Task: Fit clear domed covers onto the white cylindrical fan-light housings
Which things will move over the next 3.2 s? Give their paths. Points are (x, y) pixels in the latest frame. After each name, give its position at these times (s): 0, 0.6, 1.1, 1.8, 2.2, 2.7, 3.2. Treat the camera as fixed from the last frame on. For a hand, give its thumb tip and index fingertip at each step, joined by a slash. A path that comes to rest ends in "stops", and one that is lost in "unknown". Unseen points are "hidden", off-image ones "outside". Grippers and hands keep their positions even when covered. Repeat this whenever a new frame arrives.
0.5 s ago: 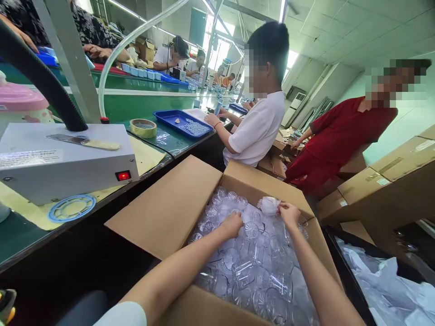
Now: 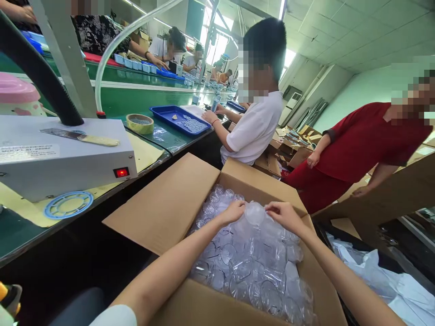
thin translucent packing sheet: (255, 218) (242, 214) (234, 218) (269, 230) (309, 279) (363, 313) outside
left hand: (253, 206)/(251, 204) (245, 208)/(242, 209) (244, 199)/(243, 204) (267, 209)/(269, 207) (271, 243)/(271, 235) (228, 258)/(225, 263) (238, 228)/(229, 235)
right hand: (264, 208)/(267, 211) (241, 194)/(240, 194) (227, 193)/(229, 192) (279, 214)/(276, 210) (314, 256)/(314, 255) unknown

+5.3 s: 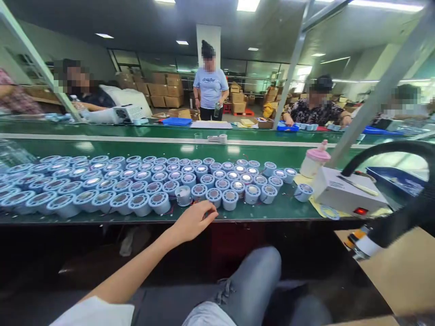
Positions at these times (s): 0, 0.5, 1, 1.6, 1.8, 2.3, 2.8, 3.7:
white cylindrical fan housing: (214, 197) (213, 199) (215, 211) (243, 261) (247, 257) (256, 261) (259, 260) (262, 264)
clear domed cover: hidden hidden (284, 279) (271, 269) (273, 268) (264, 269) (266, 267) (269, 272)
left hand: (218, 212)/(217, 216) (207, 201)/(222, 203) (217, 199)/(221, 205) (256, 261)/(258, 265) (255, 262)/(260, 262) (255, 291)/(269, 254) (257, 284)/(269, 246) (254, 297)/(272, 250)

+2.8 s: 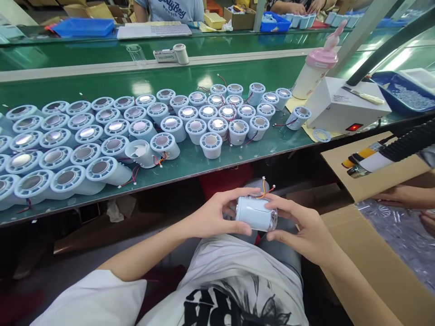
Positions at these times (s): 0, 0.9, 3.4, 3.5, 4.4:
white cylindrical fan housing: (164, 146) (164, 146) (164, 146) (164, 146) (172, 161)
left hand: (255, 237)/(261, 193) (252, 247)/(267, 198) unknown
right hand: (267, 234)/(265, 208) (277, 218)/(269, 205) unknown

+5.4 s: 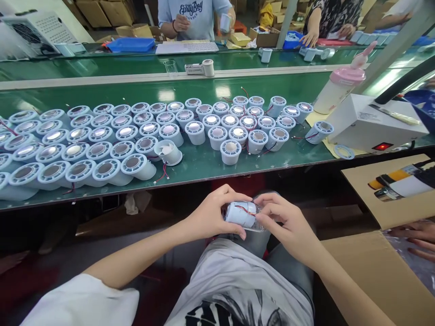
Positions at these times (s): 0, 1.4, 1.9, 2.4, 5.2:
white cylindrical fan housing: (241, 215) (255, 226) (257, 227) (257, 229) hidden
white cylindrical fan housing: (230, 151) (230, 151) (230, 151) (230, 151) (232, 175)
clear domed cover: (254, 217) (261, 227) (261, 228) (262, 230) hidden
left hand: (249, 240)/(252, 203) (251, 256)/(264, 205) (248, 255)/(265, 208) (250, 254)/(264, 215) (239, 161)/(234, 171)
right hand: (258, 215)/(261, 228) (268, 238)/(265, 213) (270, 218)/(264, 217) (273, 207)/(254, 233) unknown

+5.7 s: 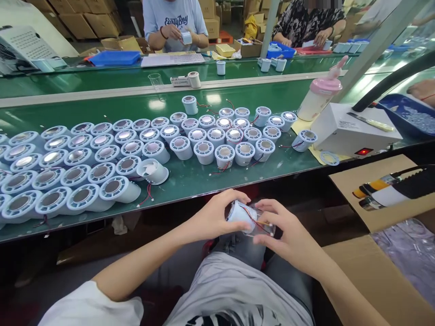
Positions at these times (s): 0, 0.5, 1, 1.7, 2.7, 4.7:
white cylindrical fan housing: (241, 217) (250, 221) (253, 230) (252, 234) (253, 237) hidden
clear domed cover: (259, 224) (257, 222) (260, 231) (259, 235) (259, 237) hidden
left hand: (252, 229)/(252, 208) (254, 241)/(257, 205) (251, 261)/(262, 208) (246, 263)/(262, 213) (253, 257)/(259, 212) (217, 164)/(227, 151)
right hand: (257, 230)/(258, 232) (265, 235)/(261, 222) (265, 249)/(265, 220) (269, 229)/(263, 222) (265, 258)/(260, 229) (354, 222)/(323, 218)

